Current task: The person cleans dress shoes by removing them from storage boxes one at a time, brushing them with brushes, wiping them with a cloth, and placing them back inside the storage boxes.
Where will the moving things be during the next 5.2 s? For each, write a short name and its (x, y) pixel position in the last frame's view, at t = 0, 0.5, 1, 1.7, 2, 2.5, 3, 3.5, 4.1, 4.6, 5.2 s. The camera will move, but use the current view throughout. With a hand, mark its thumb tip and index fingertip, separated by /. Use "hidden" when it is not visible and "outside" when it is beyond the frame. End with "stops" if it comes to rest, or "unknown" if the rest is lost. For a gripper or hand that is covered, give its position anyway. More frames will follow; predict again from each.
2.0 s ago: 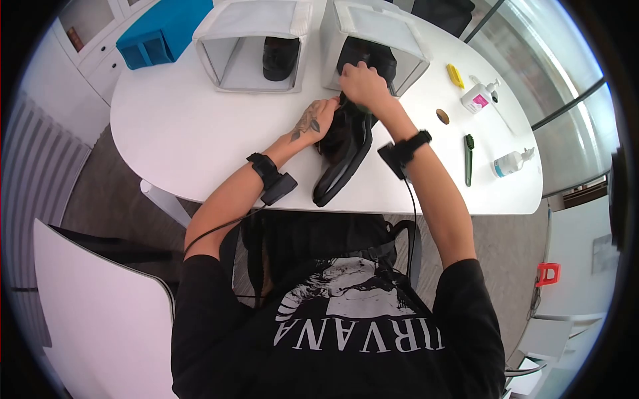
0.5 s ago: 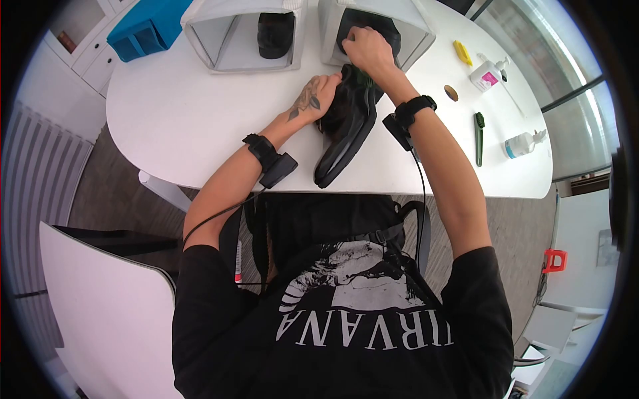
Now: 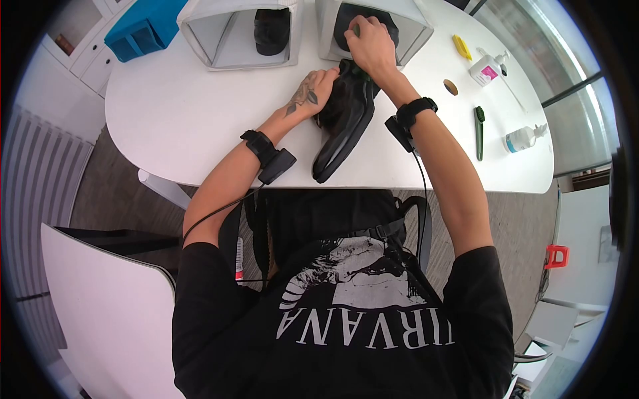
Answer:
black leather dress shoe: (347, 117) (347, 117) (346, 117) (348, 118) (348, 119) (344, 132) (368, 98) (364, 110) (344, 131) (354, 129) (351, 117)
green oval shoe brush: (358, 48) (370, 42) (367, 43) (358, 63) hidden hidden hidden (346, 139) hidden hidden hidden
left hand: (330, 81)/(335, 70) (329, 81)/(335, 69) (328, 81)/(335, 69) (330, 81)/(336, 69) (330, 81)/(334, 71) (337, 84)/(335, 74) (342, 65)/(332, 81) (343, 63)/(338, 77) (337, 80)/(340, 71) (332, 77)/(337, 69) (331, 77)/(332, 70)
right hand: (349, 33)/(354, 29) (365, 31)/(369, 26) (362, 33)/(365, 25) (344, 48)/(344, 44) (347, 59)/(349, 54) (329, 97)/(340, 79) (349, 151)/(346, 131) (340, 172)/(340, 154) (345, 126)/(349, 103) (334, 76)/(343, 65) (336, 35)/(348, 32)

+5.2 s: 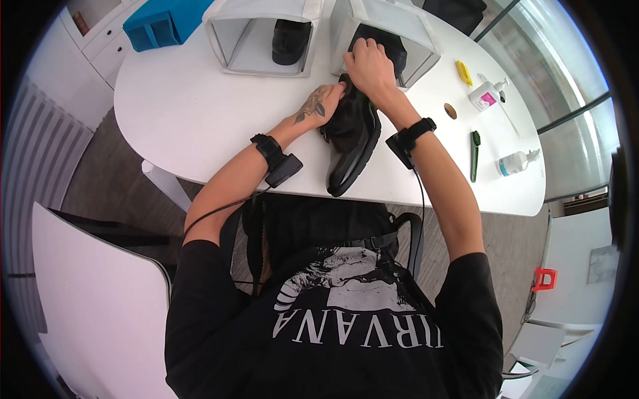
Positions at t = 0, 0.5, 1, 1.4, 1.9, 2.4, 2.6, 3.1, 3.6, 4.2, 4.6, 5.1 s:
black leather dress shoe: (354, 132) (354, 132) (354, 130) (354, 133) (354, 135) (352, 137) (350, 144) (367, 109) (369, 121) (377, 144) (371, 139) (365, 139)
green oval shoe brush: hidden hidden hidden (373, 73) (371, 89) hidden hidden hidden hidden (403, 155) (398, 125) (377, 102)
left hand: (339, 93)/(341, 86) (336, 96)/(340, 85) (340, 94)/(344, 87) (348, 91)/(338, 96) (341, 95)/(344, 88) (341, 94)/(341, 90) (346, 94)/(343, 92) (352, 89)/(349, 91) (364, 86)/(352, 99) (383, 108)/(372, 109) (372, 100)/(364, 103) (365, 93)/(359, 99)
right hand: (349, 53)/(360, 52) (355, 45)/(365, 45) (358, 41)/(368, 41) (368, 46)/(375, 48) (360, 64)/(362, 62) (355, 85)/(364, 85) (352, 98)/(363, 92) (349, 147)/(355, 137) (357, 159)/(366, 150) (401, 144)/(404, 139) (400, 107)/(402, 103) (371, 88)/(377, 83)

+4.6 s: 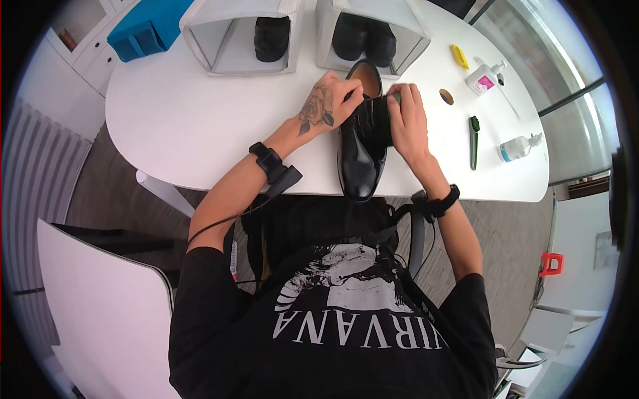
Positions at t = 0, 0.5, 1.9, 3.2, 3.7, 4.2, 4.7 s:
black leather dress shoe: (363, 134) (357, 134) (355, 119) (371, 119) (374, 117) (370, 120) (372, 122)
green oval shoe brush: (390, 117) (367, 94) hidden (396, 137) (417, 124) (392, 131) (406, 147)
left hand: (362, 92)/(353, 96) (354, 85)/(348, 92) (360, 98)/(353, 96) (372, 115)/(360, 104) stops
right hand: (391, 98)/(393, 94) (359, 81)/(365, 75) (349, 145)/(352, 134) (392, 135)/(393, 124) (411, 116)/(411, 112) (388, 125)/(392, 119) (401, 146)/(404, 138)

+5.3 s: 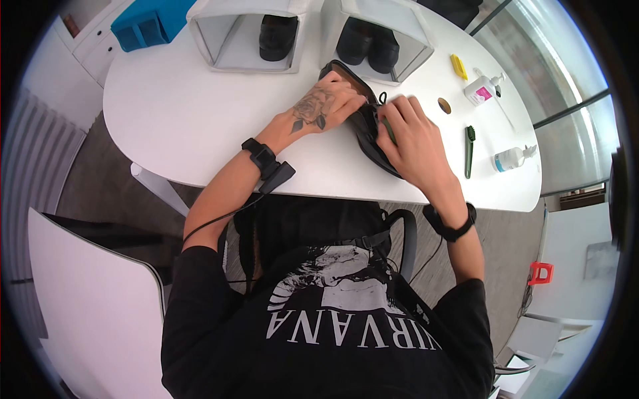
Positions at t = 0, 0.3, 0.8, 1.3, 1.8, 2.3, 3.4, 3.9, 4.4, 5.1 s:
green oval shoe brush: (389, 133) (380, 135) (408, 159) (385, 107) (386, 129) (407, 154) (396, 126) (397, 139) (408, 139) (426, 135)
left hand: (348, 119)/(334, 109) (316, 123)/(311, 111) (359, 99)/(349, 100) (360, 101)/(347, 106) (360, 99)/(346, 105) (355, 99)/(345, 108) (358, 97)/(345, 104) (362, 98)/(348, 105) (339, 92)/(343, 94) (360, 107)/(350, 102)
right hand: (383, 128)/(388, 119) (375, 128)/(380, 120) (403, 159)/(407, 152) (375, 104)/(380, 98) (382, 126)/(387, 122) (400, 144)/(401, 138) (382, 99)/(383, 99) (389, 132)/(393, 125) (399, 146)/(410, 114) (414, 142)/(442, 104)

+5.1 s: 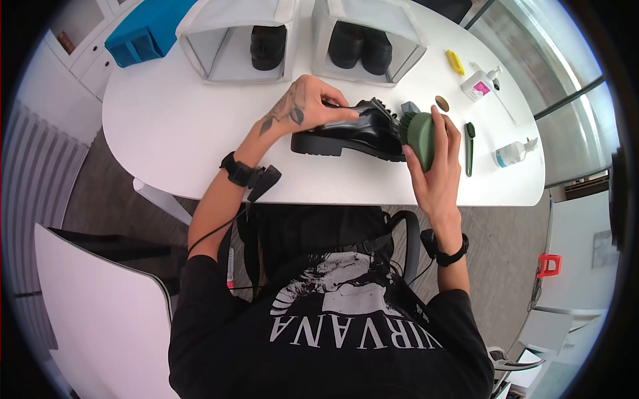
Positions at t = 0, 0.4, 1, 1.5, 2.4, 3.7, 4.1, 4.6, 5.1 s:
black leather dress shoe: (354, 131) (344, 116) (322, 122) (318, 122) (341, 124) (337, 117) (312, 135) (339, 114) (355, 119)
green oval shoe brush: (419, 139) (397, 117) (346, 109) (342, 119) (370, 98) (368, 115) (317, 103) (376, 112) (422, 129)
left hand: (352, 113)/(342, 108) (315, 78)/(312, 95) (310, 64)/(306, 99) (313, 66)/(309, 103) (319, 68)/(303, 99) (308, 67)/(323, 91) (306, 64)/(326, 87) (310, 66)/(322, 87) (335, 93)/(327, 101)
right hand: (408, 146)/(434, 105) (388, 130)/(391, 91) (345, 127)/(327, 94) (342, 142)/(318, 113) (364, 114)/(352, 81) (362, 134)/(348, 100) (317, 128)/(296, 96) (367, 129)/(358, 94) (420, 127)/(420, 101)

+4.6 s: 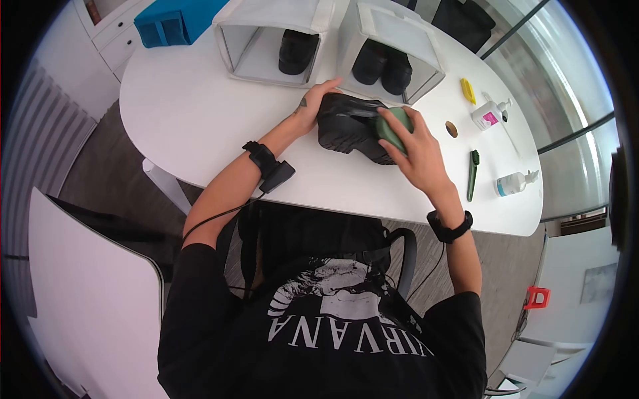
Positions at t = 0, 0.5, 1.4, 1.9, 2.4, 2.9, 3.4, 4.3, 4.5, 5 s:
black leather dress shoe: (357, 127) (372, 134) (372, 135) (372, 134) (371, 129) (371, 130) (373, 112) (343, 130) (343, 129) (364, 121)
green oval shoe brush: (394, 129) (433, 150) (428, 139) (404, 149) (400, 145) (399, 140) (432, 112) (370, 123) (374, 122) (416, 112)
left hand: (337, 77)/(344, 99) (357, 106)/(348, 113) (359, 146)/(349, 109) (359, 140)/(350, 110) (366, 139)/(351, 113) (361, 136)/(346, 110) (357, 105)/(351, 114) (349, 102)/(352, 118) (344, 101)/(347, 116) (341, 100)/(351, 114)
right hand: (384, 144)/(381, 110) (431, 148)/(435, 124) (421, 136)/(430, 113) (392, 160)/(398, 131) (389, 154)/(394, 126) (389, 155)/(393, 125) (430, 108)/(441, 90) (356, 137)/(361, 101) (360, 135)/(367, 101) (413, 107)/(426, 94)

